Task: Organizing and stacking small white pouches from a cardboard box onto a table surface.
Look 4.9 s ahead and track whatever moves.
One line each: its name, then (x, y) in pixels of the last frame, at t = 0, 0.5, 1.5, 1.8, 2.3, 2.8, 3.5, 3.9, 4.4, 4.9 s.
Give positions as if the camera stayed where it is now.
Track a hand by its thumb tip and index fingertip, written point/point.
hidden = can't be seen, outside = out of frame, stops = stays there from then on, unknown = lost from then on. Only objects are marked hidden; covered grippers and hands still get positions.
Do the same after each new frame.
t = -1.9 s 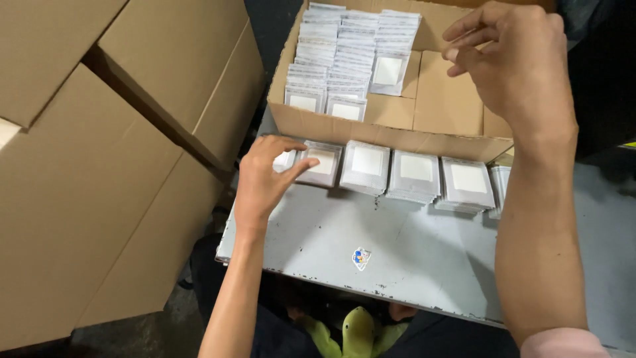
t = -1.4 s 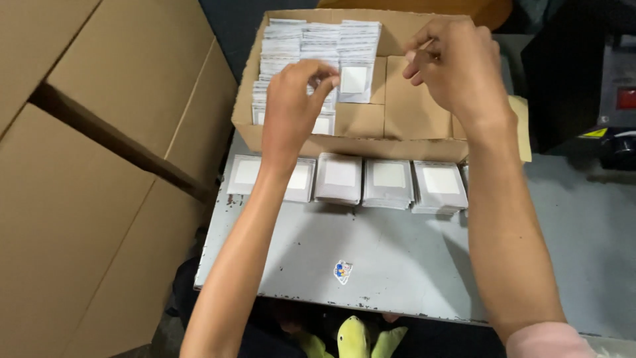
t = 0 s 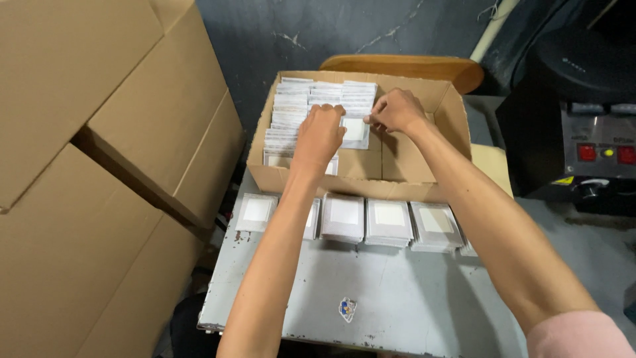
small bunch of white pouches: (354, 130) (381, 120) (400, 197) (410, 199) (407, 207) (410, 216) (392, 198) (409, 220) (420, 204) (422, 212)
left hand: (340, 130)/(341, 117) (344, 125)/(344, 104) (396, 185)/(385, 182) (405, 202)/(396, 194) (397, 194)/(391, 200) (399, 197)/(398, 199) (391, 189)/(382, 192) (400, 202)/(397, 207) (403, 206)/(395, 210) (405, 206)/(398, 214)
right hand: (372, 118)/(372, 117) (396, 98)/(398, 93) (395, 202)/(405, 192) (415, 192)/(415, 178) (405, 201)/(406, 188) (403, 199)/(403, 196) (400, 195)/(401, 193) (406, 206)/(406, 199) (416, 191)/(418, 184) (413, 196)/(415, 196)

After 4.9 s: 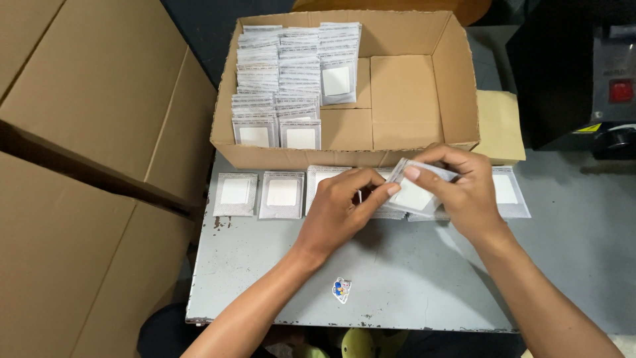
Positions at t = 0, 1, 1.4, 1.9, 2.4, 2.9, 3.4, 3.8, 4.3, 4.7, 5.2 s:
small bunch of white pouches: (417, 189) (398, 175) (391, 176) (374, 171) (369, 162) (382, 180) (388, 184) (366, 176) (377, 172) (384, 166) (397, 153)
left hand: (396, 187)/(387, 196) (385, 174)/(377, 159) (386, 179)/(377, 160) (368, 163)/(359, 168) (360, 159)/(354, 161) (382, 177)/(365, 130) (393, 181)/(372, 130) (369, 163)/(337, 123) (379, 170)/(350, 127) (377, 168)/(356, 131) (391, 186)/(362, 127)
right hand: (406, 170)/(409, 170) (404, 167)/(405, 156) (400, 167)/(401, 163) (392, 177)/(393, 171) (397, 177)/(396, 176) (415, 171)/(409, 170) (407, 165)/(415, 133) (390, 195)/(391, 153) (392, 186)/(387, 173) (394, 175)/(397, 156) (408, 161)/(423, 124)

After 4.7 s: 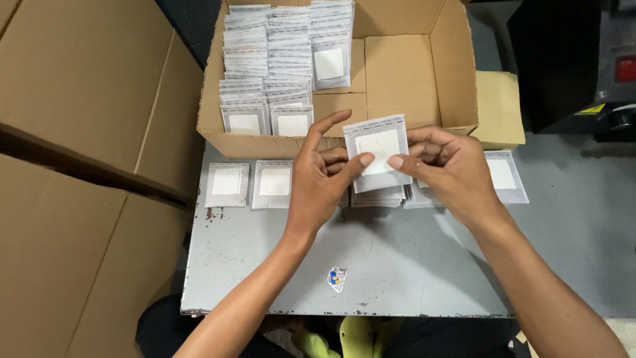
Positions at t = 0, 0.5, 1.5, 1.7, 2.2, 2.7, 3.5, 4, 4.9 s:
small bunch of white pouches: (378, 153) (391, 140) (382, 176) (375, 164) (382, 155) (384, 153) (382, 166) (387, 161) (359, 158)
left hand: (370, 156)/(348, 116) (385, 175)/(354, 112) (371, 158)/(344, 116) (359, 146)/(335, 115) (381, 171)/(350, 109) (376, 161)/(361, 122) (375, 161)/(356, 118) (377, 165)/(352, 113) (340, 171)/(314, 130)
right hand: (389, 163)/(392, 142) (403, 148)/(419, 108) (390, 160)/(390, 153) (386, 174)/(389, 123) (410, 144)/(438, 90) (408, 146)/(432, 93) (416, 138)/(425, 105) (401, 147)/(415, 124) (375, 165)/(379, 150)

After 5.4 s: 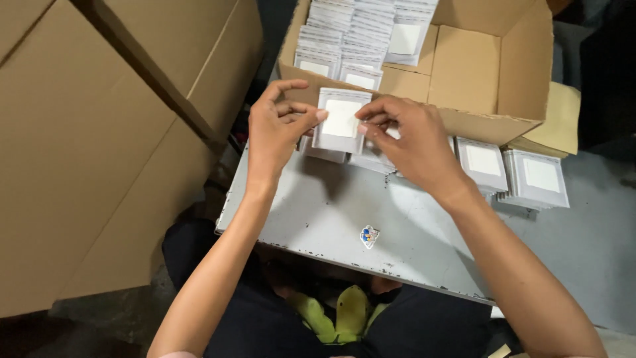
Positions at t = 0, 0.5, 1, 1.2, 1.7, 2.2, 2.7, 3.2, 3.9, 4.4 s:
small bunch of white pouches: (341, 119) (324, 132) (324, 135) (324, 135) (323, 134) (323, 133) (332, 131) stops
left hand: (325, 115)/(307, 84) (309, 128)/(302, 104) (298, 124)/(298, 110) (296, 126)/(298, 112) (297, 125)/(297, 113) (297, 123)/(297, 114) (287, 107)/(283, 96) (318, 87)/(320, 73) (367, 33)/(366, 15) (367, 56)/(368, 20)
right hand: (362, 129)/(358, 116) (342, 137)/(336, 129) (330, 158)/(327, 140) (328, 158)/(326, 144) (323, 155)/(322, 145) (323, 159)/(323, 144) (360, 119)/(367, 108) (451, 95)/(438, 89) (446, 96)/(438, 91) (437, 42)/(435, 39)

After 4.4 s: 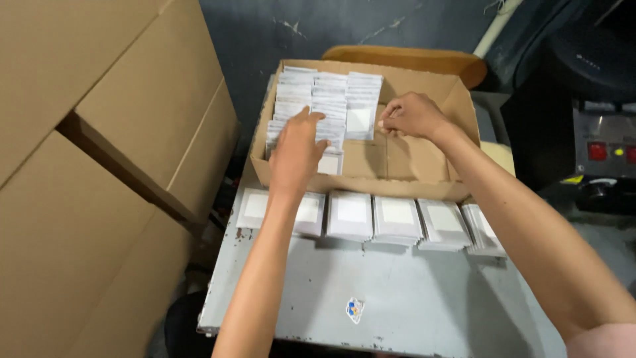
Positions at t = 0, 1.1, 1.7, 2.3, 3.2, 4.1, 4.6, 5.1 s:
small bunch of white pouches: (359, 120) (380, 125) (416, 189) (409, 196) (404, 172) (428, 188) (421, 187) (410, 169)
left hand: (325, 148)/(322, 120) (345, 119)/(333, 106) (412, 178)/(410, 172) (411, 183)/(409, 178) (405, 167)/(393, 167) (422, 182)/(411, 198) (423, 185)/(405, 190) (419, 184)/(404, 178)
right hand: (384, 126)/(382, 123) (402, 112)/(403, 108) (421, 180)/(424, 173) (437, 183)/(432, 171) (436, 176)/(433, 175) (436, 180)/(438, 180) (425, 186)/(426, 175) (430, 178)/(432, 173)

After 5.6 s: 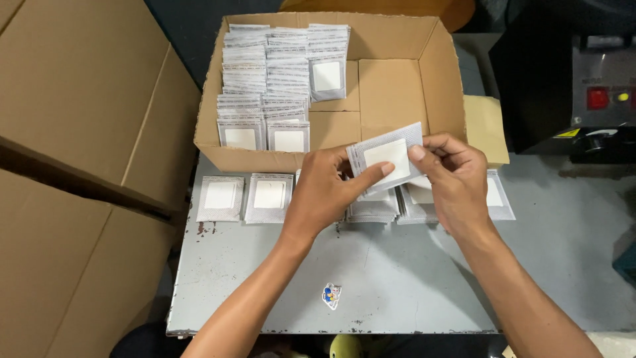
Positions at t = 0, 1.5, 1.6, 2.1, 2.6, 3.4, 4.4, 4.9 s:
small bunch of white pouches: (387, 159) (377, 155) (392, 165) (406, 166) (378, 150) (381, 140) (389, 149) (382, 144)
left hand: (394, 166)/(377, 176) (383, 159)/(370, 147) (393, 175)/(379, 160) (395, 187)/(387, 171) (364, 143)/(354, 141) (367, 146)/(352, 126) (379, 173)/(360, 127) (363, 161)/(349, 119)
right hand: (408, 148)/(409, 146) (411, 148)/(408, 151) (417, 147)/(415, 147) (414, 148)/(416, 141) (396, 160)/(408, 129) (398, 159)/(392, 163) (383, 176)/(390, 138) (394, 158)/(385, 161)

